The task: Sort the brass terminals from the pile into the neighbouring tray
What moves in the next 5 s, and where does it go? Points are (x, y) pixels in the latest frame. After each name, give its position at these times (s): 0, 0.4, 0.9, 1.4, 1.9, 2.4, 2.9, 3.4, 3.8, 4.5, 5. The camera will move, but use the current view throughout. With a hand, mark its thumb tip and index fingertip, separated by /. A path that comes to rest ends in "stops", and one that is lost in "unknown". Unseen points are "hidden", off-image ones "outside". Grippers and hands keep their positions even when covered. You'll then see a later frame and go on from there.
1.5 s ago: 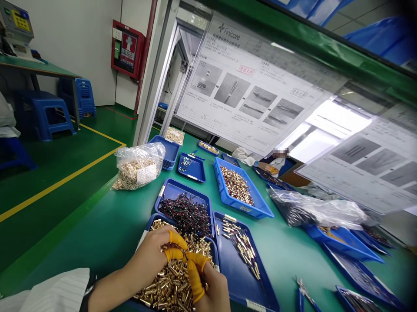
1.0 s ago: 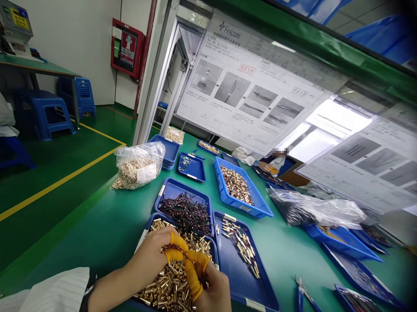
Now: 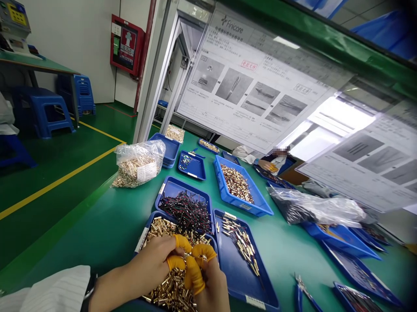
brass terminal with wire: (188, 255) (187, 251) (187, 254) (186, 258) (213, 254) (236, 250) hidden hidden hidden hidden hidden
left hand: (174, 258)/(185, 260) (178, 250)/(182, 249) (173, 253)/(185, 256) (175, 256)/(183, 258) (167, 265)/(172, 276) (175, 268)/(190, 261) (169, 256)/(176, 263) (178, 252)/(182, 257) (181, 260)/(186, 260) (181, 250)/(180, 245) (183, 252)/(191, 253)
right hand: (189, 257)/(188, 257) (193, 257)/(191, 251) (193, 256)/(190, 255) (188, 258)/(184, 257) (184, 267)/(180, 263) (239, 249)/(244, 251) (198, 219)/(195, 222) (187, 257)/(181, 257) (183, 259)/(179, 263) (192, 259)/(188, 256) (185, 262)/(179, 258)

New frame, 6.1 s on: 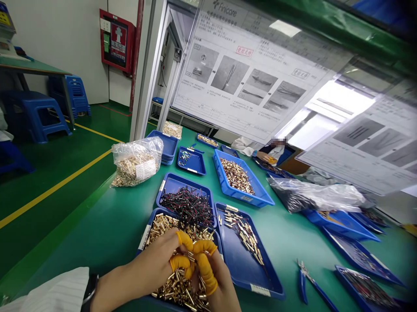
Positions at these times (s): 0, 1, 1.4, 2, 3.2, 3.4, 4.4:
brass terminal with wire: (191, 256) (241, 237) hidden hidden hidden hidden hidden
left hand: (180, 255)/(186, 259) (177, 245)/(186, 245) (166, 240)/(181, 238) (184, 244)/(190, 244) (170, 252)/(178, 257) (164, 252)/(179, 258) (189, 238)/(185, 245)
right hand: (199, 254)/(191, 255) (233, 239)/(238, 238) (205, 248)/(202, 242) (195, 255)/(194, 249) (195, 254)/(197, 246) (195, 254)/(193, 252) (195, 256)/(192, 256)

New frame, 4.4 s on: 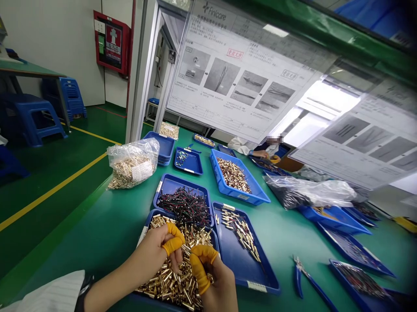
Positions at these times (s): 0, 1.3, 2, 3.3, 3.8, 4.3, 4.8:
brass terminal with wire: (186, 248) (185, 250) (189, 260) hidden (197, 272) (219, 251) (244, 276)
left hand: (185, 237)/(182, 245) (181, 243)/(181, 250) (183, 259)/(187, 261) (180, 266)/(176, 286) (196, 270)/(191, 294) (179, 247)/(178, 238) (165, 234)/(174, 239)
right hand: (191, 255)/(189, 256) (187, 257)/(185, 264) (187, 256)/(194, 268) (180, 289)/(184, 274) (193, 284)/(187, 258) (227, 246)/(232, 236) (196, 256)/(191, 245)

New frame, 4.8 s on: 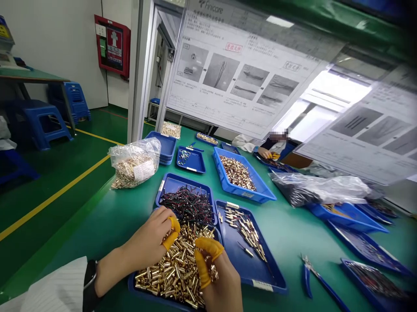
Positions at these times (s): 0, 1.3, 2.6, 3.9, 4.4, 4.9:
brass terminal with wire: hidden (187, 248) (187, 246) hidden (186, 256) (216, 241)
left hand: (168, 232)/(176, 237) (177, 243)/(181, 244) (174, 241)/(184, 248) (172, 261)/(183, 270) (170, 258)/(179, 259) (165, 268)/(174, 274)
right hand: (199, 254)/(194, 243) (193, 254)/(195, 262) (196, 259)/(189, 253) unknown

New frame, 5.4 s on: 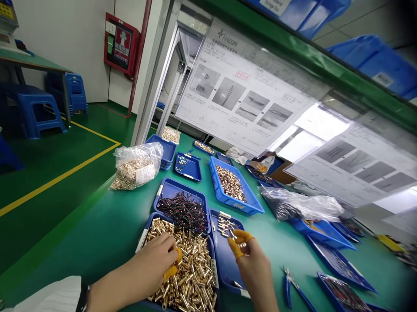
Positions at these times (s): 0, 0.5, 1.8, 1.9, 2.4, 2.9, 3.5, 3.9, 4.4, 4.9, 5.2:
brass terminal with wire: hidden hidden (188, 259) (188, 256) (183, 251) (181, 258) (182, 260) (184, 258) hidden hidden hidden
left hand: (167, 264)/(177, 268) (161, 258)/(174, 263) (182, 252)/(185, 259) (181, 252)/(184, 259) (172, 247)/(177, 252) (177, 259)/(180, 260) (178, 255)/(178, 264) (175, 254)/(180, 257) (181, 269)/(170, 287) unknown
right hand: (227, 238)/(229, 236) (200, 223)/(197, 224) (198, 258)/(188, 263) (189, 262)/(184, 269) (185, 259)/(182, 271) (184, 264)/(180, 260) (184, 264)/(184, 264) (190, 262)/(185, 258) (177, 287)/(179, 269) (207, 239)/(203, 239) (200, 235)/(198, 236)

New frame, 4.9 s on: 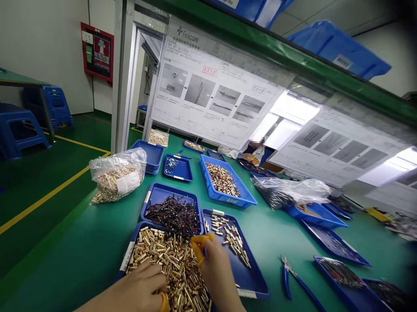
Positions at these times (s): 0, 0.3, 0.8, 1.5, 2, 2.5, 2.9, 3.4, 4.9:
brass terminal with wire: hidden hidden hidden (166, 265) (166, 265) (168, 274) (165, 277) hidden hidden
right hand: (197, 243)/(194, 244) (189, 240)/(187, 242) (163, 275)/(164, 276) (167, 276)/(170, 275) (169, 276)/(165, 278) (167, 276)/(167, 281) (173, 278)/(167, 276) (168, 286)/(165, 281) unknown

